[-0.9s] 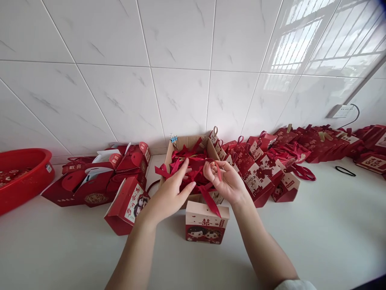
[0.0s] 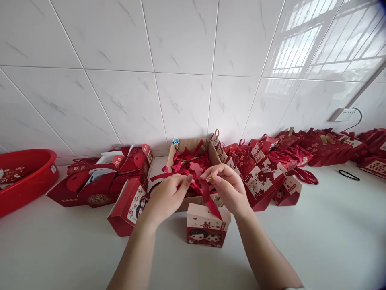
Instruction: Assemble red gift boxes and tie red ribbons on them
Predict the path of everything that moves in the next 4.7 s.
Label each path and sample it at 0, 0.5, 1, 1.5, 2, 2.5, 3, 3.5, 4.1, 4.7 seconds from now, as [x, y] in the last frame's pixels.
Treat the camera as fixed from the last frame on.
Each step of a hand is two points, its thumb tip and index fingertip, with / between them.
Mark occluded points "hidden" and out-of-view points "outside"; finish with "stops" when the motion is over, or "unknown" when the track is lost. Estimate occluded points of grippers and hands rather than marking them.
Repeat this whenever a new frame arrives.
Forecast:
red ribbon strap with flower end: [206, 192] [187, 181] [202, 200] [204, 202] [204, 202] [206, 199] [207, 196] [206, 196] [208, 196] [217, 187]
left hand: [192, 176]/[188, 190] [187, 180]/[193, 180] [199, 200]/[204, 200] [197, 197]/[202, 199] [199, 195]/[203, 196] [202, 188]/[203, 190] [202, 188]/[196, 204] [201, 187]/[195, 203] [203, 190]/[197, 205] [196, 224]/[206, 198]
right hand: [215, 177]/[213, 180] [203, 204]/[199, 204] [205, 204]/[202, 203] [208, 202]/[204, 203] [208, 199]/[206, 199] [207, 193]/[206, 192] [208, 185]/[207, 186] [207, 184]/[207, 186] [205, 184]/[205, 175] [233, 177]/[236, 171]

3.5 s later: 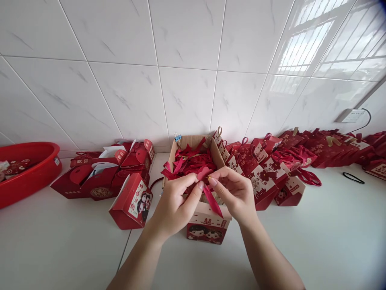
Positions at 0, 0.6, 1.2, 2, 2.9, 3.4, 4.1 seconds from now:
cream-topped red gift box with cartoon couple: [207, 224] [207, 224] [209, 224] [211, 201] [208, 185] [209, 189] [214, 189]
red ribbon strap with flower end: [209, 193] [210, 193] [220, 184] [270, 201] [217, 185] [214, 185] [211, 188]
left hand: [204, 184]/[197, 199] [205, 187]/[199, 201] [197, 220]/[207, 194] [191, 174]/[171, 148] [196, 174]/[194, 173] [196, 179]/[196, 177] [209, 193]/[206, 180]
right hand: [210, 181]/[209, 183] [208, 181]/[208, 172] [237, 174]/[240, 168] [296, 195]/[295, 191] [219, 183]/[218, 185] [212, 184]/[211, 185] [216, 184]/[232, 169]

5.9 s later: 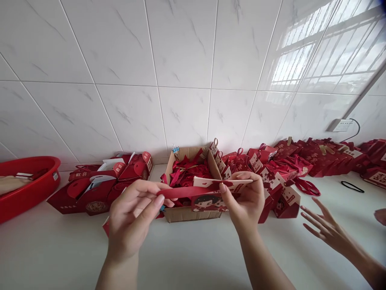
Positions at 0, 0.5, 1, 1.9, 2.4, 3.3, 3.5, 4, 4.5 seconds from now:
cream-topped red gift box with cartoon couple: [216, 193] [203, 203] [200, 212] [207, 207] [208, 208] [207, 214] [207, 214] [209, 220] [204, 236]
red ribbon strap with flower end: [190, 192] [171, 212] [177, 253] [182, 239] [190, 245] [190, 244] [192, 247] [192, 223] [188, 202]
left hand: [160, 196]/[160, 197] [130, 209]/[119, 210] unknown
right hand: [222, 185]/[239, 182] [209, 211]/[223, 202] [209, 227]/[219, 220] [207, 227]/[219, 218] [216, 225]/[227, 223] [216, 230]/[226, 229] [216, 231]/[224, 227] [213, 221]/[227, 218] [202, 209]/[214, 204]

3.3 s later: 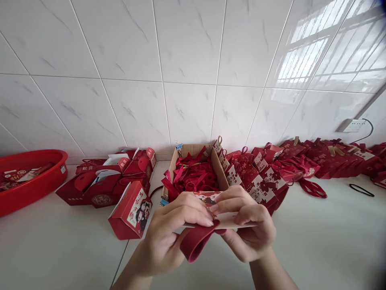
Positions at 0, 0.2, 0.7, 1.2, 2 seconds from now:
cream-topped red gift box with cartoon couple: [212, 211] [213, 211] [214, 217] [209, 233] [199, 241]
red ribbon strap with flower end: [196, 241] [197, 243] [197, 219] [193, 198] [193, 201]
left hand: [203, 230]/[214, 231] [204, 231]/[214, 231] [205, 216]/[211, 213] [199, 202]/[195, 186] [194, 195]/[188, 184]
right hand: [222, 228]/[233, 228] [222, 229]/[231, 225] [218, 218]/[233, 216] [206, 206]/[219, 201] [199, 217]/[199, 204]

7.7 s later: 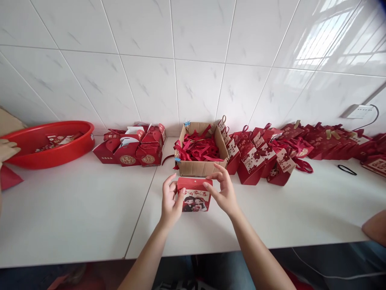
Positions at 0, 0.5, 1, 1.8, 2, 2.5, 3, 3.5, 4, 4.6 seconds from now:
red ribbon strap with flower end: hidden hidden hidden hidden hidden [202, 131] [214, 188] stops
left hand: [185, 188]/[177, 175] [185, 191]/[183, 183] [188, 189]/[188, 187] [188, 190]/[190, 191] stops
right hand: [205, 183]/[213, 165] [206, 187]/[210, 179] [206, 186]/[207, 190] [187, 138]/[187, 139] [185, 145]/[185, 144] [210, 116]/[207, 125] [192, 145]/[194, 149] [189, 158]/[189, 155] stops

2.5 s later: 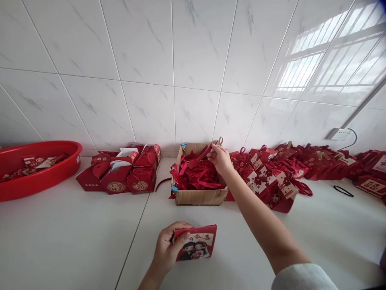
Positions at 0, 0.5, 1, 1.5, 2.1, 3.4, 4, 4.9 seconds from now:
red gift box with wedding couple picture: [195, 243] [196, 245] [195, 243] [196, 243] [196, 244] [191, 227] [193, 229] [201, 235]
red ribbon strap with flower end: [202, 156] [218, 225] [218, 225] [218, 225] [218, 225] [218, 225] [218, 225] hidden
red ribbon strap with flower end: hidden hidden hidden hidden hidden [245, 247] outside [215, 260]
left hand: [188, 232]/[191, 232] [189, 232]/[190, 232] [188, 232]/[192, 234] [187, 232]/[191, 232] [189, 232]/[191, 231] [185, 227]/[181, 214] outside [195, 230]/[183, 210]
right hand: [211, 142]/[208, 151] [192, 173]/[194, 177] [188, 184]/[188, 180] [187, 186]/[187, 181] [190, 185]/[190, 181] [253, 240]/[251, 245] outside [229, 258]/[228, 259]

